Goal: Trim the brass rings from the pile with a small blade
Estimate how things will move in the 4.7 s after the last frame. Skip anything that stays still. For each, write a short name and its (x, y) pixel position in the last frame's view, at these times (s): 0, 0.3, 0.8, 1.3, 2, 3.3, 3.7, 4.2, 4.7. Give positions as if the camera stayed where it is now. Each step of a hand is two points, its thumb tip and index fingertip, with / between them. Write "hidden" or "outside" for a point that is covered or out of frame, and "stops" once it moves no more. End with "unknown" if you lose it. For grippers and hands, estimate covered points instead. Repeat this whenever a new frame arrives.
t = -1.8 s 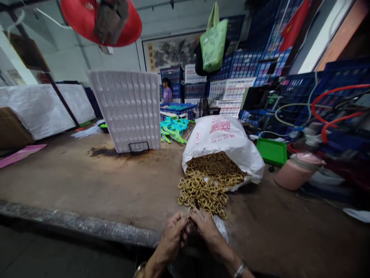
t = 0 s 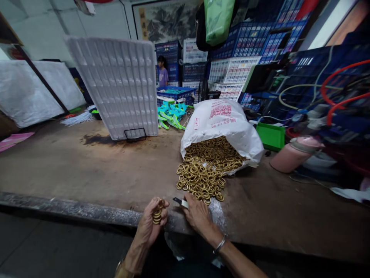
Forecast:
small blade with white handle: (182, 202) (180, 203) (179, 204) (183, 206) (191, 200) (185, 209) (187, 209) (184, 212) (186, 203)
handful of brass rings: (157, 215) (157, 216) (164, 218) hidden hidden hidden hidden hidden (166, 227)
brass ring: hidden hidden hidden hidden (177, 208) (176, 208) (173, 207) (171, 211) (171, 215)
left hand: (159, 199)/(161, 201) (160, 202)/(160, 205) (168, 202)/(168, 206) (182, 204)/(182, 209) (183, 205)/(182, 211) (180, 207)/(180, 215) (179, 206)/(179, 216) (177, 209)/(176, 217) (169, 208)/(172, 216)
right hand: (186, 206)/(184, 201) (188, 209)/(184, 202) (188, 212)/(185, 204) (189, 211)/(184, 205) (184, 200)/(186, 207) (193, 217)/(187, 212) (195, 218)/(187, 214) (192, 221)/(184, 214) (195, 209)/(190, 202)

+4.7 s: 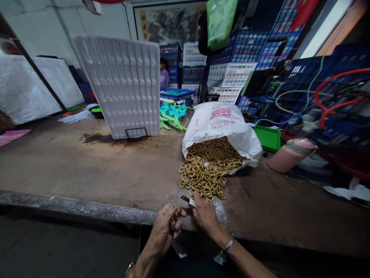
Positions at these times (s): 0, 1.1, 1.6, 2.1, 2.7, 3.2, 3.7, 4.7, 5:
small blade with white handle: (189, 201) (200, 197) (197, 201) (205, 209) (201, 209) (214, 193) (215, 194) (211, 210) (212, 208)
handful of brass rings: (173, 222) hidden hidden hidden (192, 234) hidden hidden hidden hidden
brass ring: hidden (187, 206) (185, 207) (196, 213) (205, 224) hidden hidden hidden hidden
left hand: (175, 204)/(178, 213) (186, 205)/(186, 207) (191, 208)/(192, 213) (195, 211)/(194, 220) (205, 226)/(203, 238) (200, 230)/(203, 238) (216, 247)/(213, 247) (202, 212)/(200, 220) (199, 211)/(198, 220)
right hand: (198, 207)/(193, 200) (190, 203)/(191, 208) (190, 202)/(190, 208) (199, 209)/(198, 213) (208, 218)/(201, 213) (214, 194)/(213, 193) (214, 194)/(211, 191) (202, 207)/(204, 213) (203, 206)/(202, 212)

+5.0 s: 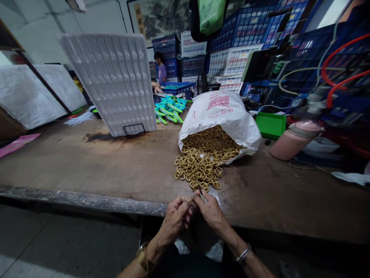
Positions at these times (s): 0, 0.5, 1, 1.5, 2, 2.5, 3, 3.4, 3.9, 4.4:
small blade with white handle: (203, 197) (193, 204) (193, 201) (193, 189) (204, 190) (202, 189) (199, 193) (196, 196) (198, 194) (190, 200)
brass ring: (191, 201) (186, 203) (187, 206) (181, 208) hidden hidden hidden hidden hidden hidden
brass ring: hidden hidden hidden hidden (195, 192) (190, 195) (189, 198) (186, 197) stops
left hand: (188, 200)/(189, 209) (187, 200)/(187, 208) (189, 206)/(190, 215) (180, 202)/(183, 201) (188, 193)/(187, 193) (191, 196)/(191, 202) (187, 194)/(186, 200) (186, 195)/(182, 196) (187, 196)/(186, 202) (182, 194)/(183, 199)
right hand: (195, 195)/(194, 201) (200, 212)/(191, 207) (200, 208)/(194, 203) (197, 191)/(195, 187) (198, 189)/(197, 191) (192, 189)/(193, 195) (191, 190)/(192, 196) (186, 195)/(185, 194) (187, 192)/(187, 197) (197, 207)/(188, 204)

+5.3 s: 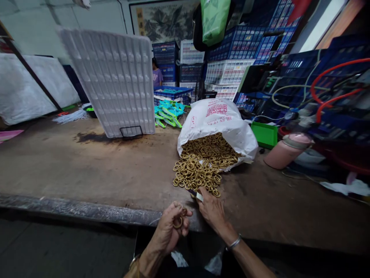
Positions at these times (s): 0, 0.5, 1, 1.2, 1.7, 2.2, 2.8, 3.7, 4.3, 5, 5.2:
small blade with white handle: (197, 195) (196, 193) (196, 194) (197, 195) (191, 198) (200, 195) (198, 201) (189, 207) (184, 195) (185, 192) (182, 194)
handful of brass rings: (178, 221) (179, 217) hidden hidden hidden hidden hidden hidden (169, 220) hidden hidden
brass ring: hidden hidden (193, 197) (193, 199) (187, 200) (190, 203) (187, 206) (181, 207) (172, 210) hidden hidden
left hand: (182, 204)/(183, 208) (184, 201)/(184, 208) (188, 202)/(185, 208) (187, 200)/(184, 206) (186, 201)/(183, 207) (192, 210)/(196, 204) (189, 205)/(188, 209) (184, 204)/(183, 212) (172, 204)/(175, 203) (170, 193)/(170, 196) (170, 193)/(169, 196)
right hand: (201, 198)/(198, 194) (201, 196)/(198, 195) (202, 198)/(199, 198) (201, 198)/(198, 197) (198, 204)/(194, 198) (191, 201)/(193, 203) (189, 200)/(191, 207) (196, 215)/(189, 208) (191, 199)/(190, 194) (189, 197)/(186, 192) (185, 197)/(184, 193)

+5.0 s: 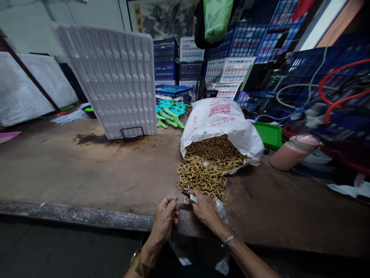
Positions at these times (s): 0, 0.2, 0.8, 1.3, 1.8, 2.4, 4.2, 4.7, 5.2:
small blade with white handle: (190, 196) (188, 198) (196, 198) (198, 199) (193, 207) (227, 187) hidden hidden hidden
brass ring: (187, 201) (186, 203) (188, 203) (190, 204) (189, 208) (179, 208) hidden hidden (174, 203)
left hand: (177, 199)/(175, 201) (176, 198)/(175, 201) (187, 201)/(186, 207) (189, 203)/(189, 213) (191, 201)/(188, 210) (177, 203)/(180, 213) (175, 197)/(175, 203) (175, 198)/(175, 204) (176, 200)/(175, 205)
right hand: (194, 201)/(191, 196) (190, 201)/(189, 197) (190, 199)/(192, 202) (191, 201)/(193, 204) (202, 216)/(193, 210) (215, 184)/(213, 192) unknown

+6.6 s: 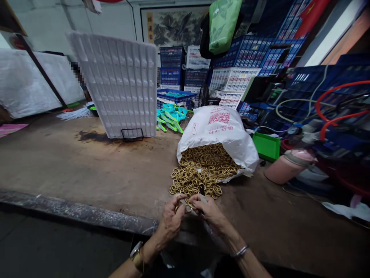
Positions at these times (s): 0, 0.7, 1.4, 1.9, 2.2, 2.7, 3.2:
small blade with white handle: (202, 194) (195, 207) (189, 214) (187, 211) (189, 208) (189, 190) (198, 191)
handful of brass rings: hidden hidden hidden hidden hidden (168, 225) (170, 218)
brass ring: (188, 205) (185, 208) (182, 212) (182, 212) (186, 216) hidden hidden
left hand: (186, 205)/(188, 199) (186, 209)/(185, 217) (183, 208)/(181, 215) (183, 209)/(180, 217) (185, 215)/(182, 225) (173, 205)/(175, 207) (176, 202)/(175, 206)
right hand: (192, 202)/(191, 204) (185, 206)/(188, 214) (193, 219)/(186, 219) (194, 219)/(186, 217) (197, 218)/(191, 216) (193, 193)/(191, 191) (194, 191)/(192, 194)

